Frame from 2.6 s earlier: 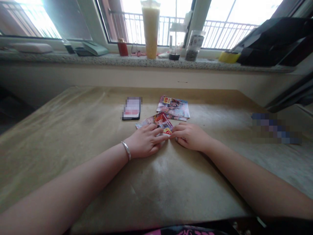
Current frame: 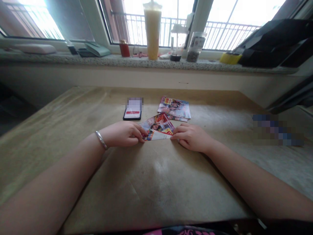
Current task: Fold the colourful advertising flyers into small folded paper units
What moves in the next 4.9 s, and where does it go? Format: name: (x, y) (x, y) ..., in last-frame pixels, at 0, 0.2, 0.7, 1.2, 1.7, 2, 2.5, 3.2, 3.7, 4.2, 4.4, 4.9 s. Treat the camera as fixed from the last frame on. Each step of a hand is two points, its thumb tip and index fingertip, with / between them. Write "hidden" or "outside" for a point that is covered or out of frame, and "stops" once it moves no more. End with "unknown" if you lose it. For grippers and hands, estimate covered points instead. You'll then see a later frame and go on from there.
colourful folded advertising flyer: (159, 127) (160, 127) (160, 127) (160, 127) (160, 126) (160, 127) (159, 128) (169, 133) (169, 132) (170, 124) stops
left hand: (138, 139)/(144, 145) (139, 143)/(153, 140) (137, 141)/(148, 144) (142, 142)/(147, 142) (150, 141)/(159, 141) (145, 140)/(152, 143) (143, 139)/(145, 142) (155, 140)/(162, 139) (154, 139)/(161, 133) (153, 141)/(163, 132) (155, 146)/(165, 135) (156, 148)/(164, 134)
right hand: (179, 139)/(172, 140) (179, 139)/(172, 140) (179, 139)/(172, 140) (177, 139)/(171, 140) (173, 141)/(165, 140) (178, 139)/(170, 141) (183, 137)/(179, 142) (182, 127)/(175, 123) (182, 125)/(174, 124) (185, 124)/(181, 114) (182, 125)/(178, 121) (175, 140)/(172, 139)

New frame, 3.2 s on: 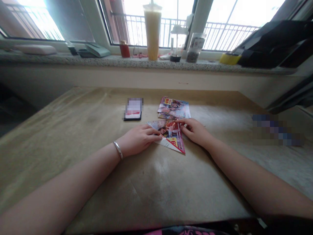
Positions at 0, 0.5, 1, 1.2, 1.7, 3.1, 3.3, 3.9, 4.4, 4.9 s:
colourful folded advertising flyer: (169, 133) (169, 132) (171, 125) (170, 125) (170, 126) (176, 130) (176, 130) (179, 130) stops
left hand: (155, 140)/(162, 139) (154, 139)/(161, 133) (154, 141)/(163, 132) (155, 147)/(166, 135) (157, 148)/(164, 134) (159, 149)/(166, 137) (159, 149)/(166, 137) (159, 150)/(168, 138) (159, 151)/(168, 138) (160, 150)/(166, 141)
right hand: (182, 127)/(175, 123) (182, 125)/(175, 124) (185, 124)/(181, 114) (182, 125)/(178, 121) (176, 140)/(172, 139) (179, 130)/(181, 133) (179, 130)/(181, 133) (183, 130)/(185, 133) (171, 136)/(173, 136) (170, 135)/(173, 136)

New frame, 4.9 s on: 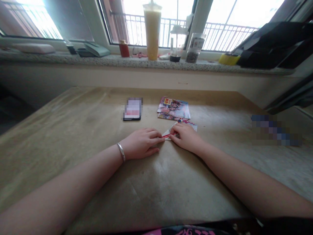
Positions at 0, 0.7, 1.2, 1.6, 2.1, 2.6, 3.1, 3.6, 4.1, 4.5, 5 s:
left hand: (159, 150)/(166, 141) (159, 148)/(166, 141) (160, 148)/(168, 140) (156, 145)/(165, 142) (151, 146)/(161, 143) (149, 142)/(158, 144) (155, 141)/(162, 140) (154, 142)/(163, 138) (153, 142)/(161, 139) (154, 142)/(160, 139) (156, 140)/(162, 136)
right hand: (170, 135)/(173, 136) (169, 135)/(172, 136) (169, 135)/(172, 136) (169, 136)/(172, 136) (170, 136)/(172, 136) (170, 136)/(172, 137) (167, 134)/(168, 135) (168, 137)/(162, 138) (172, 140)/(166, 139) (174, 139)/(169, 141) (168, 137)/(162, 138)

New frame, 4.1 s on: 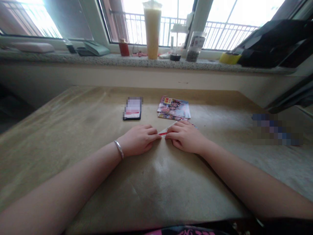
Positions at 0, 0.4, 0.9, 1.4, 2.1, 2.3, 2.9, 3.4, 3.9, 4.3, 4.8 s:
right hand: (172, 139)/(166, 139) (174, 139)/(169, 140) (168, 137)/(162, 137) (169, 138)/(165, 138) (174, 139)/(169, 139) (172, 138)/(168, 139) (173, 137)/(168, 138) (175, 137)/(170, 138) (177, 137)/(173, 138) (175, 136)/(171, 138) (179, 137)/(176, 138)

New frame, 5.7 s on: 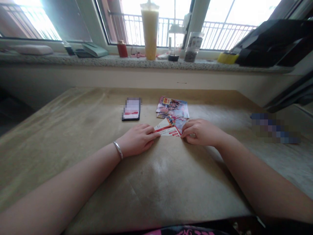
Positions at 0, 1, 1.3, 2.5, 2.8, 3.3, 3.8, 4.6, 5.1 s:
colourful folded advertising flyer: (170, 127) (168, 129) (164, 132) (166, 134) (166, 135) (168, 137) (167, 138) stops
left hand: (154, 141)/(161, 136) (154, 139)/(161, 136) (153, 138)/(161, 133) (155, 142)/(165, 137) (155, 142)/(163, 139) (155, 141)/(160, 129) (154, 137)/(160, 126) (152, 138)/(159, 135) (158, 148)/(168, 145)
right hand: (188, 137)/(182, 140) (178, 136)/(174, 132) (176, 135)/(169, 132) (176, 125)/(175, 131) (178, 136)/(178, 137) (177, 143)/(171, 131) (175, 143)/(170, 131) (173, 135)/(172, 125) (170, 141)/(168, 129)

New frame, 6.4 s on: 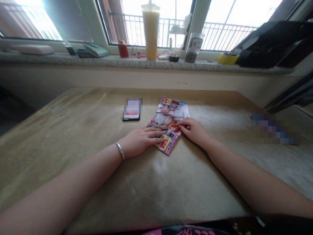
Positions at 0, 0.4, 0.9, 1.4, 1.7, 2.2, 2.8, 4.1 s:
left hand: (154, 141)/(165, 141) (157, 149)/(167, 140) (158, 155)/(168, 141) (160, 155)/(169, 140) (161, 154)/(170, 139) (163, 154)/(172, 141) (163, 155)/(172, 142) (164, 147)/(166, 122)
right hand: (179, 126)/(175, 127) (184, 130)/(175, 131) (177, 129)/(175, 129) (177, 127)/(176, 126) (174, 129)/(177, 127) (177, 124)/(175, 124) (176, 123)/(178, 119) (172, 127)/(177, 127)

